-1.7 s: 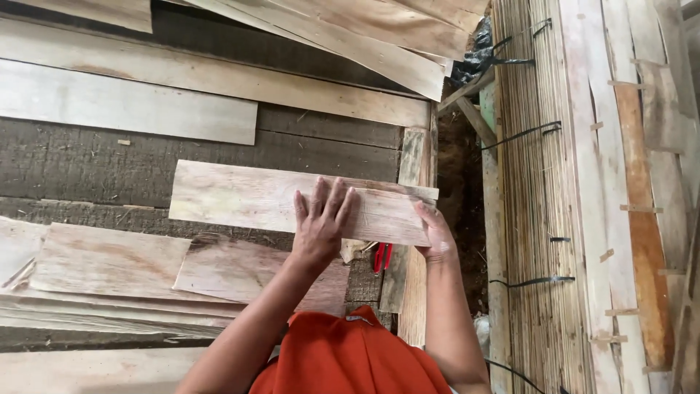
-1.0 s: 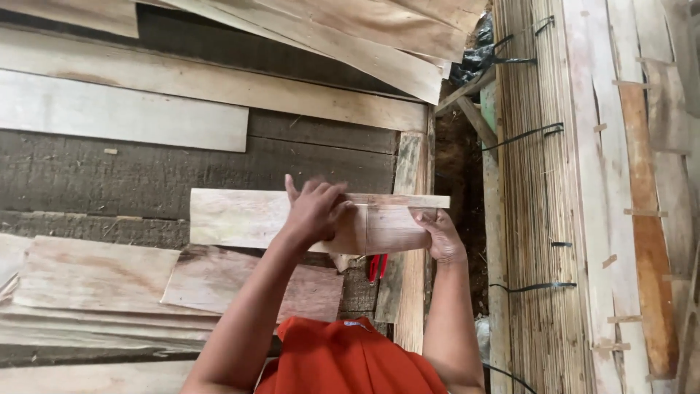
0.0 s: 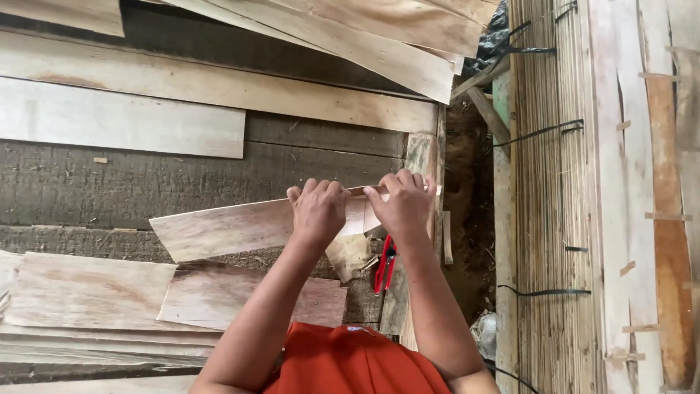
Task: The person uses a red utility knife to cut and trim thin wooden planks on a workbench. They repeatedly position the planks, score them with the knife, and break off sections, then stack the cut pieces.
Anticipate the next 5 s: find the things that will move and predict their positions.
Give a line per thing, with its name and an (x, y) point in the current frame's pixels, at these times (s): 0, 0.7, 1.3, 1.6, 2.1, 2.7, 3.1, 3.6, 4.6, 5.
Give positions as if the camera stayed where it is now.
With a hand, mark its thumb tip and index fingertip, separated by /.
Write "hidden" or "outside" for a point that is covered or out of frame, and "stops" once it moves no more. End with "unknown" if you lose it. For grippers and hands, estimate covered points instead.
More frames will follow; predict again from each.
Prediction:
red utility knife: (386, 260) (386, 260) (386, 260) (386, 260) (386, 260) (386, 260) (386, 260) (383, 271) (365, 211) (357, 223)
left hand: (344, 197)/(338, 197) (331, 182)/(326, 183) (337, 208)/(333, 182) (342, 217)/(333, 185) (341, 215)/(334, 184) (343, 216)/(334, 186) (337, 217)/(335, 188) (336, 216)/(333, 184) (334, 228)/(318, 181) (333, 224)/(323, 182)
right hand: (368, 192)/(383, 189) (375, 175)/(375, 166) (381, 189)/(399, 175) (379, 188)/(394, 181) (379, 188)/(397, 183) (370, 196)/(385, 189) (365, 202)/(379, 192) (382, 252)/(399, 239) (348, 207)/(358, 187) (343, 197)/(348, 199)

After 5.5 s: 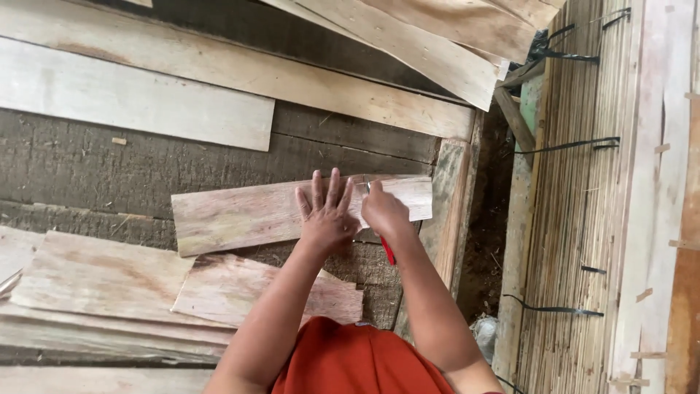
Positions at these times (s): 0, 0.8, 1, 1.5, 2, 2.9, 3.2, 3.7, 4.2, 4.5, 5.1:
pinkish veneer plank with a knot: (297, 213) (293, 211) (292, 214) (287, 214) (282, 213) (301, 213) (288, 222) (332, 210) (333, 211) (336, 221) (351, 201)
red utility knife: (382, 232) (397, 289) (387, 232) (386, 243) (372, 276) (393, 318) stops
small square veneer offcut: hidden hidden hidden hidden hidden (380, 258) (350, 301) stops
narrow gray weathered wood strip: (434, 232) (434, 232) (434, 232) (434, 232) (434, 232) (434, 232) (434, 232) (434, 232) (431, 253) (375, 295) (352, 258)
left hand: (357, 227)/(350, 181) (356, 225)/(350, 180) (355, 229)/(349, 183) (356, 226)/(349, 182) (348, 223)/(349, 173) (384, 200)/(412, 184) (375, 206)/(395, 184) (366, 246)/(366, 196) (357, 231)/(359, 192) (348, 207)/(368, 188) (349, 212)/(331, 219)
right hand: (362, 197)/(366, 201) (370, 247)/(375, 247) (369, 198)/(374, 200) (363, 212)/(366, 207) (360, 278)/(360, 265) (395, 216)/(387, 209) (404, 236)/(396, 209) (425, 225)/(437, 212) (437, 224)/(443, 215) (396, 232)/(392, 219) (432, 208)/(440, 207)

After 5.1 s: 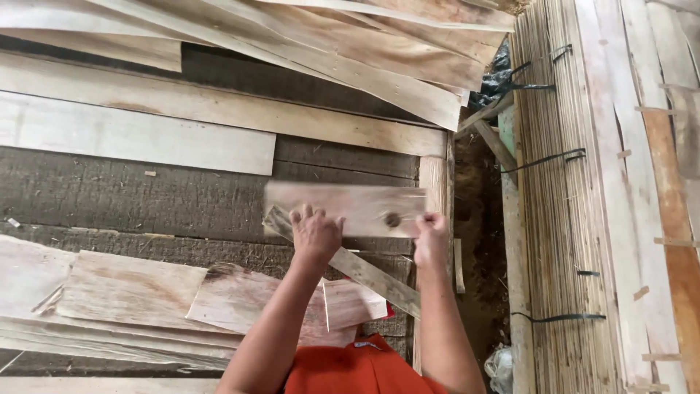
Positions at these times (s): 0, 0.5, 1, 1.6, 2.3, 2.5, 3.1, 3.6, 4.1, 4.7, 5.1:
pinkish veneer plank with a knot: (346, 210) (361, 179) (353, 171) (351, 168) (347, 168) stops
red utility knife: (388, 311) (388, 311) (388, 311) (388, 311) (388, 311) (388, 311) (360, 300) (367, 286) (349, 176) (309, 145) (330, 152)
left hand: (345, 221)/(330, 231) (303, 200)/(284, 182) (303, 198)/(285, 179) (306, 194)/(289, 175) (330, 230)/(331, 226) (341, 279)/(339, 273) (336, 297)/(344, 295) (323, 215)/(326, 209) (303, 181)/(283, 161) (304, 181)/(276, 165) (304, 178)/(275, 164)
right hand: (420, 215)/(426, 214) (417, 207)/(429, 197) (407, 204)/(421, 186) (397, 205)/(412, 184) (367, 259)/(366, 250) (379, 294)/(373, 296) (358, 299)/(362, 286) (362, 285)/(362, 277) (352, 196)/(354, 189) (320, 183)/(319, 168) (341, 191)/(341, 176)

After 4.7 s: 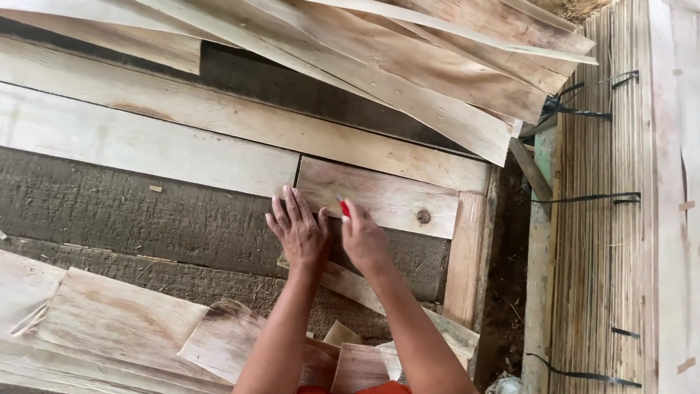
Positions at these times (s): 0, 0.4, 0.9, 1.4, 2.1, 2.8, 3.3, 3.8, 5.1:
red utility knife: (346, 209) (368, 217) (366, 216) (367, 210) (306, 179) (333, 190) (367, 209) (441, 230) (450, 233)
right hand: (344, 222)/(344, 202) (366, 232)/(367, 212) (366, 229)/(366, 210) (367, 223)/(366, 204) (309, 190)/(307, 184) (332, 204)/(329, 184) (368, 220)/(367, 204) (437, 241)/(440, 226) (451, 246)/(452, 236)

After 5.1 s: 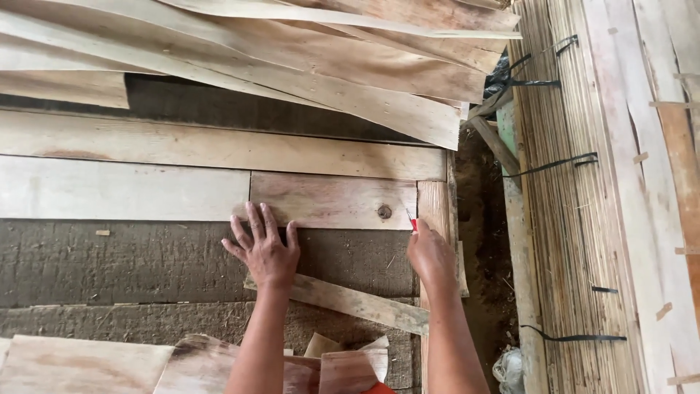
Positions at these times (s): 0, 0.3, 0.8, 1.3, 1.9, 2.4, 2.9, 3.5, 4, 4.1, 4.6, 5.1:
red utility knife: (413, 224) (416, 223) (380, 204) (379, 203) (390, 209) stops
left hand: (294, 224)/(264, 205) (293, 224)/(263, 205) (293, 224)/(264, 205) (294, 223)/(265, 205) (295, 222)/(266, 204) (352, 225)/(334, 192) stops
right hand: (415, 237)/(418, 227) (418, 236)/(419, 225) (382, 215)/(382, 211) (381, 216)/(379, 214) (385, 225)/(390, 213) (380, 227)/(388, 192) (376, 229)/(386, 195) stops

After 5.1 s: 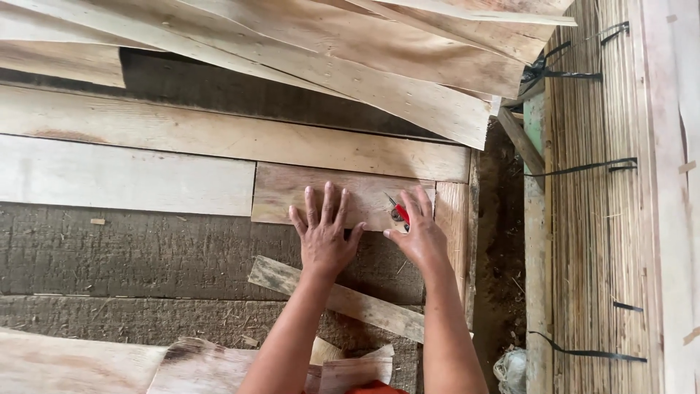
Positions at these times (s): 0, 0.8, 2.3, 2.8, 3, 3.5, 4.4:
red utility knife: (401, 212) (378, 214) (285, 195) (354, 259) (368, 306) (386, 359) (438, 367)
small square veneer offcut: (357, 373) (357, 373) (357, 373) (357, 373) (357, 373) (357, 373) (395, 338)
left hand: (364, 225)/(347, 189) (336, 219)/(313, 188) (280, 212)/(235, 200) (273, 231)/(238, 211) (308, 283)/(306, 279) (343, 358)/(352, 343) (371, 366)/(360, 356)
right hand: (387, 236)/(402, 195) (370, 224)/(373, 210) (285, 204)/(285, 191) (348, 274)/(352, 262) (367, 322)/(363, 315) (377, 390)/(376, 373) (414, 358)/(421, 358)

